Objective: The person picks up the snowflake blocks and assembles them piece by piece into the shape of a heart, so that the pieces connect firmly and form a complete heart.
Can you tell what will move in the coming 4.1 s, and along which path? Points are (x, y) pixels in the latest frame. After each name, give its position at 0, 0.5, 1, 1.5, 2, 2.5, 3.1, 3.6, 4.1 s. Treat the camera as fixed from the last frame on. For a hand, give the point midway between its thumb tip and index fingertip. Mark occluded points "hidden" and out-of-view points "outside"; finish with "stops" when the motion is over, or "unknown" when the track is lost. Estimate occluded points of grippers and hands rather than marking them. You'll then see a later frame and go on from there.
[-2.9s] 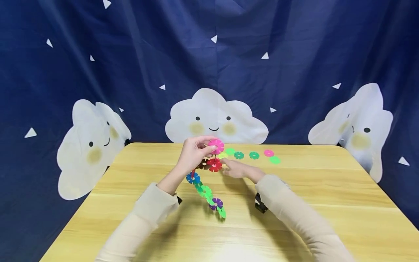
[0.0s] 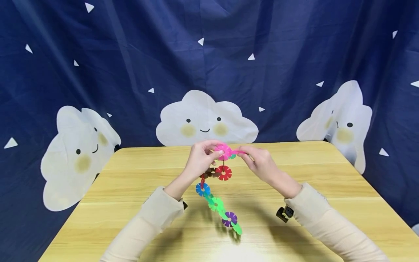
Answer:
multicolored snowflake block chain: (208, 180) (212, 181) (214, 182) (222, 185) (220, 185) (206, 181) (203, 179) stops
pink snowflake block: (238, 152) (238, 154) (239, 152) (240, 154) (232, 156) (222, 152) (218, 149) stops
teal snowflake block: (245, 154) (245, 154) (245, 154) (245, 154) (245, 154) (245, 154) (243, 154) (245, 169) (243, 155)
left hand: (224, 149) (229, 151) (230, 151) (230, 155) (239, 158) (228, 154) (223, 152) stops
right hand: (237, 154) (238, 156) (239, 156) (243, 155) (238, 157) (245, 150) (243, 158) (244, 171) (241, 153)

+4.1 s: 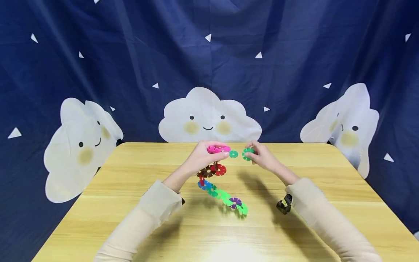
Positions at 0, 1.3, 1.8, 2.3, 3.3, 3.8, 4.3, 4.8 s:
multicolored snowflake block chain: (207, 178) (209, 178) (208, 177) (218, 174) (220, 181) (214, 180) (214, 182) (214, 184)
pink snowflake block: (223, 149) (229, 154) (230, 152) (226, 149) (226, 158) (219, 158) stops
teal snowflake block: (248, 154) (241, 152) (241, 151) (239, 147) (234, 149) (228, 148) stops
light green snowflake block: (270, 158) (270, 158) (270, 158) (270, 158) (270, 158) (270, 158) (262, 173) (262, 174)
left hand: (228, 151) (234, 155) (235, 153) (232, 148) (234, 144) (228, 145) stops
right hand: (245, 153) (240, 152) (240, 150) (242, 147) (241, 148) (265, 153) (263, 169) (261, 175)

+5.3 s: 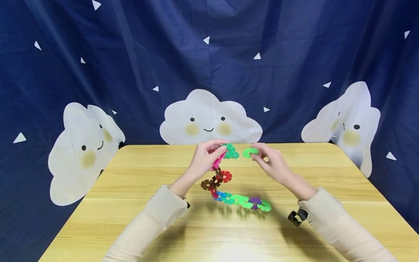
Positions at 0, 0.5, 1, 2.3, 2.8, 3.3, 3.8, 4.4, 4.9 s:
multicolored snowflake block chain: (215, 186) (217, 187) (220, 190) (225, 189) (213, 185) (201, 185) (197, 187) (202, 188) (202, 189)
pink snowflake block: (219, 159) (222, 159) (222, 162) hidden hidden (196, 170) hidden hidden hidden
teal snowflake block: (228, 151) (232, 151) (231, 150) (224, 156) (210, 154) (200, 156) (198, 159) (205, 161) (205, 160)
light green snowflake block: (250, 153) (244, 152) (240, 151) (231, 155) (221, 154) (213, 155) (209, 158) (216, 161) (216, 161)
teal snowflake block: (235, 155) (235, 155) (235, 155) (235, 155) (235, 155) (235, 155) (236, 160) (244, 167) (241, 157)
left hand: (227, 146) (229, 146) (229, 145) (236, 156) (225, 153) (214, 157) (212, 161) (219, 164) (218, 163)
right hand: (250, 151) (246, 152) (241, 153) (238, 157) (240, 154) (239, 161) (236, 163) (243, 170) (239, 158)

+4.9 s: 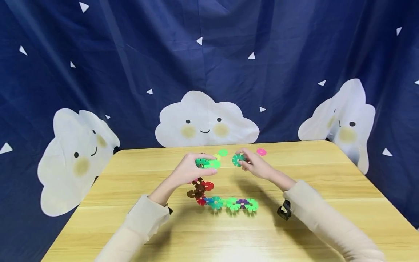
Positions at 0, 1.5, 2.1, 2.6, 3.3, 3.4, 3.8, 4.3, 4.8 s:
multicolored snowflake block chain: (200, 193) (215, 194) (225, 200) (221, 202) (207, 199) (208, 197) (206, 196) (206, 199) (203, 201)
teal snowflake block: (202, 163) (215, 164) (222, 176) (213, 175) (200, 174) (201, 173) (199, 173) (200, 176) (199, 177)
light green snowflake block: (213, 164) (225, 167) (230, 174) (226, 174) (208, 168) (208, 168) (206, 168) (208, 170) (207, 172)
teal snowflake block: (238, 160) (237, 164) (241, 168) (236, 168) (217, 163) (217, 162) (215, 161) (217, 164) (216, 167)
pink snowflake block: (261, 152) (261, 152) (261, 152) (261, 152) (261, 152) (260, 152) (255, 163) (255, 172) (254, 181)
left hand: (215, 166) (231, 167) (233, 164) (235, 163) (216, 156) (216, 156) (214, 156) (216, 158) (215, 160)
right hand: (237, 160) (236, 161) (241, 167) (237, 163) (263, 159) (261, 159) (256, 159) (256, 174) (250, 185)

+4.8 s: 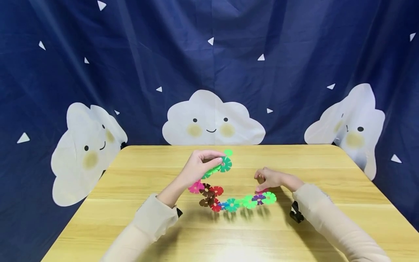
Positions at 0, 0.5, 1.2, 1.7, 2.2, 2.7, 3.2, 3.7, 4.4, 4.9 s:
multicolored snowflake block chain: (210, 198) (210, 201) (214, 200) (220, 200) (222, 199) (226, 196) (224, 198) (218, 201) (217, 202) (220, 202)
pink snowflake block: hidden hidden (203, 182) (207, 181) (210, 181) (212, 179) (211, 178) (209, 180) (211, 178) (215, 180)
teal snowflake block: (206, 175) (207, 177) (210, 174) (213, 173) (216, 171) (218, 170) (217, 169) (218, 171) (220, 170) (224, 172)
light green snowflake block: (215, 170) (216, 173) (219, 169) (222, 167) (224, 165) (226, 164) (225, 163) (227, 167) (230, 166) (233, 169)
teal snowflake block: (225, 164) (226, 168) (229, 164) (231, 161) (234, 160) (235, 158) (235, 158) (237, 163) (240, 163) (244, 165)
pink snowflake block: (259, 181) (263, 186) (249, 166) (248, 166) (249, 164) (251, 162) (253, 162) (249, 161) (251, 163) (260, 165)
left hand: (223, 159) (226, 163) (228, 157) (230, 155) (231, 153) (233, 152) (233, 153) (235, 158) (240, 159) (243, 160)
right hand: (255, 185) (259, 188) (248, 166) (245, 168) (246, 166) (248, 164) (251, 162) (250, 163) (249, 163) (255, 166)

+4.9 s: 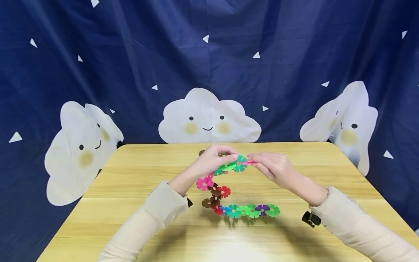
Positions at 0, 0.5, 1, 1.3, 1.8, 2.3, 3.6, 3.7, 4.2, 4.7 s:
multicolored snowflake block chain: (215, 199) (213, 200) (217, 199) (209, 196) (206, 196) (203, 196) (203, 196) (203, 197) (199, 196) (197, 194)
pink snowflake block: (210, 178) (208, 177) (209, 178) (206, 171) (203, 172) (201, 172) (201, 173) (201, 172) hidden hidden
teal snowflake block: (219, 170) (217, 169) (214, 169) (213, 163) (210, 163) (208, 163) (208, 164) (208, 164) (201, 168) (194, 171)
light green snowflake block: (228, 167) (226, 166) (224, 166) (224, 162) (221, 163) (219, 163) (219, 164) (218, 164) hidden hidden
teal snowflake block: (239, 163) (237, 163) (235, 163) (234, 161) (232, 162) (230, 162) (229, 163) (229, 163) (221, 162) (213, 162)
pink snowflake block: (250, 162) (246, 162) (243, 161) (243, 160) (241, 162) (238, 161) (239, 163) (239, 163) (231, 162) (223, 161)
left hand: (238, 158) (235, 158) (232, 152) (229, 146) (226, 145) (224, 144) (223, 145) (223, 144) (229, 166) (224, 165)
right hand: (250, 164) (248, 163) (245, 161) (246, 161) (243, 164) (241, 163) (242, 164) (242, 165) (232, 165) (222, 164)

